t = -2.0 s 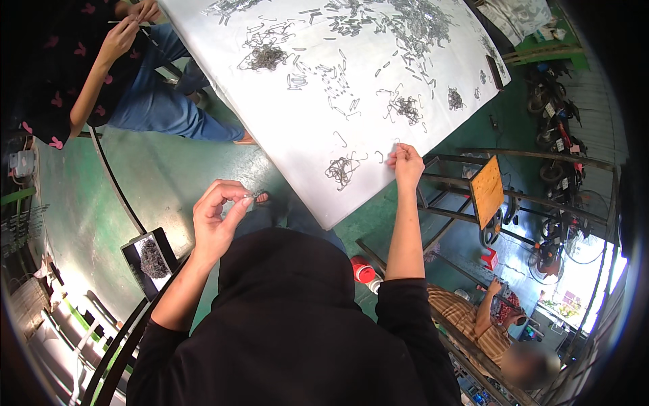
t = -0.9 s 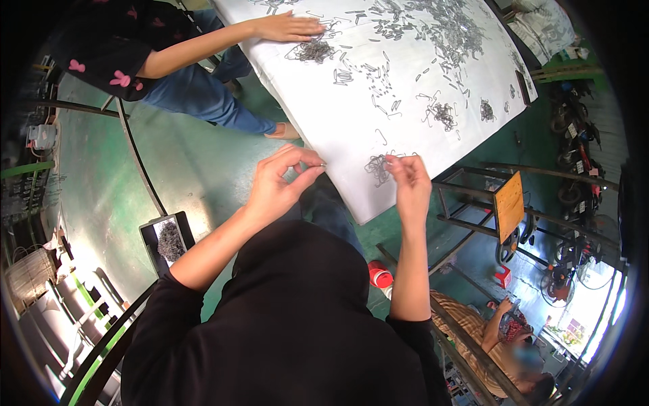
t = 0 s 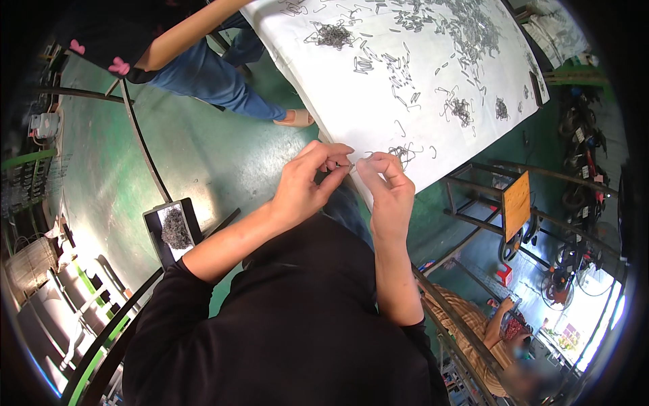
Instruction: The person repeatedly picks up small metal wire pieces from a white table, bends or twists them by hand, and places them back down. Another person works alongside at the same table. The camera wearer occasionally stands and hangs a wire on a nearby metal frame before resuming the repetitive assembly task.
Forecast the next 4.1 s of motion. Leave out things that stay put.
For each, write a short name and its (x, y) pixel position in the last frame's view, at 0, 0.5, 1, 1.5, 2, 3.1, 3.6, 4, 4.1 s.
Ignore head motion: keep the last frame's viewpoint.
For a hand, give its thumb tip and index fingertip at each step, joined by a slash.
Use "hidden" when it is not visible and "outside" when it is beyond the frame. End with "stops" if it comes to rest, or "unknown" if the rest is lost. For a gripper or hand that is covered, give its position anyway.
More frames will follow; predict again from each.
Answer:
chain of wire hooks and metal clips: (352, 166) (355, 162) (347, 169) (342, 181) (349, 175) (342, 164) (336, 168) (325, 170) (324, 170)
small silver metal clip: hidden hidden hidden (379, 98) (352, 163) hidden hidden hidden hidden
thin wire hook: hidden hidden hidden hidden hidden hidden (414, 124) (400, 127) (407, 126)
left hand: (344, 170)/(349, 150) (346, 165)/(347, 143) (381, 107)/(384, 100) (376, 96)/(375, 93) (345, 165)/(347, 162) (334, 178)/(336, 170) (327, 174)/(328, 168) (321, 171)/(323, 166) (321, 173)/(323, 167)
right hand: (361, 164)/(362, 169) (363, 156)/(365, 162) (346, 183)/(353, 180) (339, 189)/(345, 191) (348, 181)/(356, 184) (422, 111)/(432, 95) (418, 125)/(419, 126) (401, 127)/(404, 130) (403, 127)/(405, 130)

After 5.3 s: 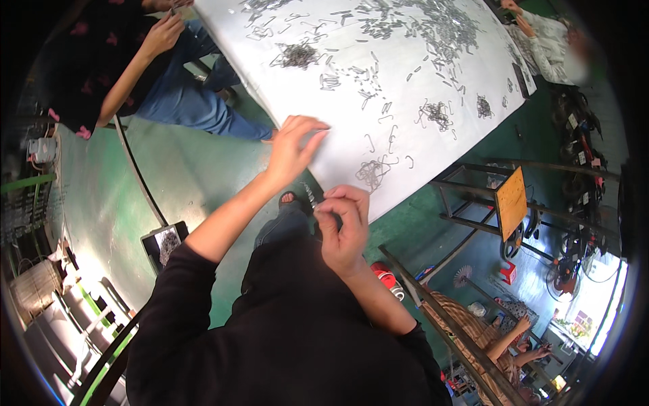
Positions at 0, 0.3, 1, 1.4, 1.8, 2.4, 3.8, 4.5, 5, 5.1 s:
small silver metal clip: hidden hidden (337, 136) (318, 183) (314, 189) hidden hidden hidden hidden hidden
small silver metal clip: hidden hidden hidden hidden hidden hidden hidden (355, 111) (326, 178) (324, 186)
left hand: (325, 137)/(326, 130) (384, 108)/(378, 103) (338, 129)/(338, 128) (314, 185)/(315, 176) (307, 193)/(309, 184) (299, 198)/(302, 188) (345, 120)/(346, 112) (350, 107)/(351, 103) (319, 184)/(321, 180) (317, 191)/(319, 185)
right hand: (317, 207)/(321, 205) (319, 213)/(323, 211) (317, 209)/(321, 206) (318, 200)/(323, 198) (315, 200)/(319, 196) (384, 121)/(386, 118) (307, 216)/(313, 214) (311, 215)/(316, 214) (324, 204)/(328, 203) (321, 204)/(326, 204)

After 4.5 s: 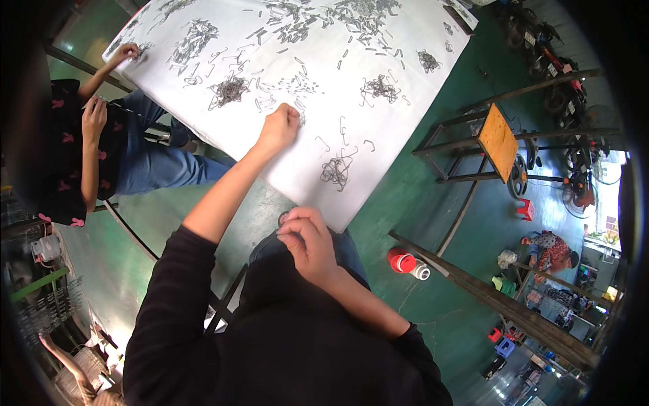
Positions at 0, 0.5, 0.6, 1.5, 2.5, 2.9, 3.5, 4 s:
small silver metal clip: (300, 119) (283, 195) (282, 204) hidden hidden hidden hidden hidden
small silver metal clip: hidden hidden hidden hidden hidden hidden (293, 122) (274, 213)
left hand: (295, 118)/(294, 113) (278, 203)/(279, 199) (277, 210)/(278, 204) (275, 224)/(272, 219) (266, 212)/(263, 204) (305, 121)/(296, 115) (290, 126)/(289, 122) (270, 219)/(271, 212)
right hand: (281, 234)/(285, 231) (288, 220)/(292, 218) (286, 221)/(291, 219) (345, 132)/(352, 134) (279, 219)/(282, 214) (280, 230)/(282, 227) stops

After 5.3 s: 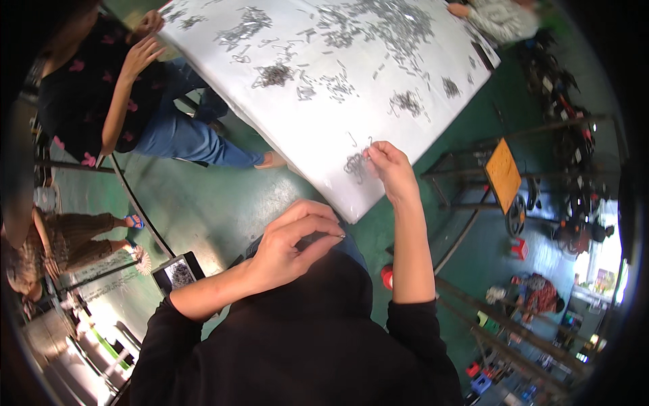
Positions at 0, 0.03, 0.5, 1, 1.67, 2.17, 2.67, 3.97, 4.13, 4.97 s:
chain of wire hooks and metal clips: (343, 236) (348, 239) (409, 304) (461, 357) (510, 374) hidden hidden hidden (500, 319) (518, 308)
thin wire hook: (369, 145) (372, 157) (421, 310) (466, 362) hidden hidden hidden hidden hidden hidden
left hand: (332, 240)/(337, 233) (335, 244)/(341, 236) (398, 302)/(408, 299) (453, 354)/(461, 352) (479, 343)/(487, 341) (483, 327)/(487, 324) (454, 320)/(460, 316) (453, 291)/(454, 289) (449, 290)/(452, 288) (446, 289)/(448, 287)
right hand: (370, 151)/(368, 152) (376, 162)/(374, 163) (422, 311)/(421, 309) (464, 361)/(466, 362) (537, 390)/(540, 386) unknown

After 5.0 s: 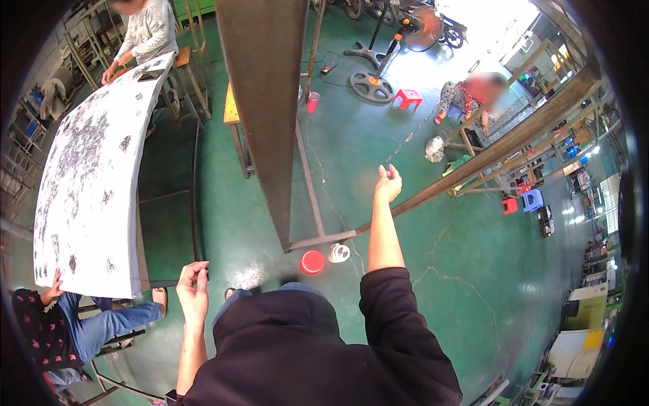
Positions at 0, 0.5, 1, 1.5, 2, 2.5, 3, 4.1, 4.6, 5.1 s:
chain of wire hooks and metal clips: (408, 140) (405, 156) (396, 176) (391, 208) (264, 225) (122, 241) (100, 191) (104, 216) (112, 205) (104, 214)
left hand: (203, 270)/(206, 265) (210, 276)/(213, 270) (211, 287)/(215, 281) (183, 283)/(187, 278) (155, 276)/(158, 270) (108, 244)/(107, 238) (101, 214)/(96, 206) (104, 216)/(104, 213) (119, 185)/(118, 181) (103, 206)/(104, 205)
right hand: (380, 169)/(388, 167) (380, 176)/(384, 179) (387, 182)/(391, 184) (392, 206)/(395, 209) (305, 283)/(309, 284) (128, 233)/(127, 230) (103, 186)/(100, 180) (104, 214)/(105, 209) (114, 204)/(113, 199) (106, 212)/(106, 206)

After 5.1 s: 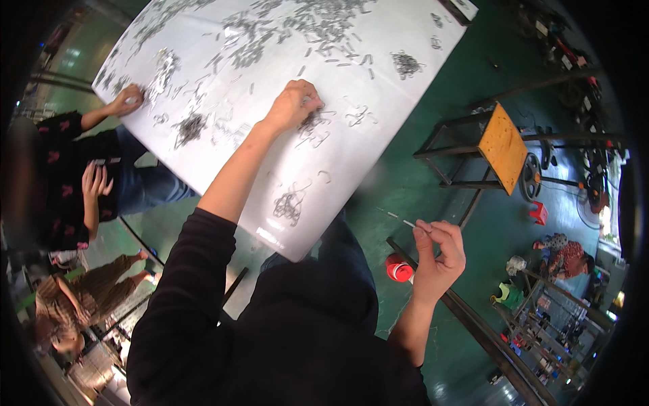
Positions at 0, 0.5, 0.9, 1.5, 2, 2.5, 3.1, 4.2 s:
chain of wire hooks and metal clips: (400, 218) (336, 244) (277, 265) (212, 267) (188, 267) (177, 259) (160, 259) (214, 279)
small silver metal clip: hidden hidden hidden (216, 199) (179, 258) (168, 249) (149, 263) hidden
thin wire hook: hidden hidden hidden hidden hidden hidden (311, 140) (226, 279)
left hand: (314, 102)/(313, 99) (272, 128)/(268, 125) (276, 136)/(278, 128) (211, 207)/(216, 201) (177, 263)/(177, 255) (167, 256)/(165, 249) (153, 268)/(147, 265) (215, 282)/(209, 279)
right hand: (412, 229)/(421, 227) (354, 253)/(360, 248) (292, 269)/(292, 267) (215, 271)/(220, 269) (190, 266)/(196, 265) (177, 260)/(183, 257) (314, 136)/(315, 134) (227, 286)/(227, 277)

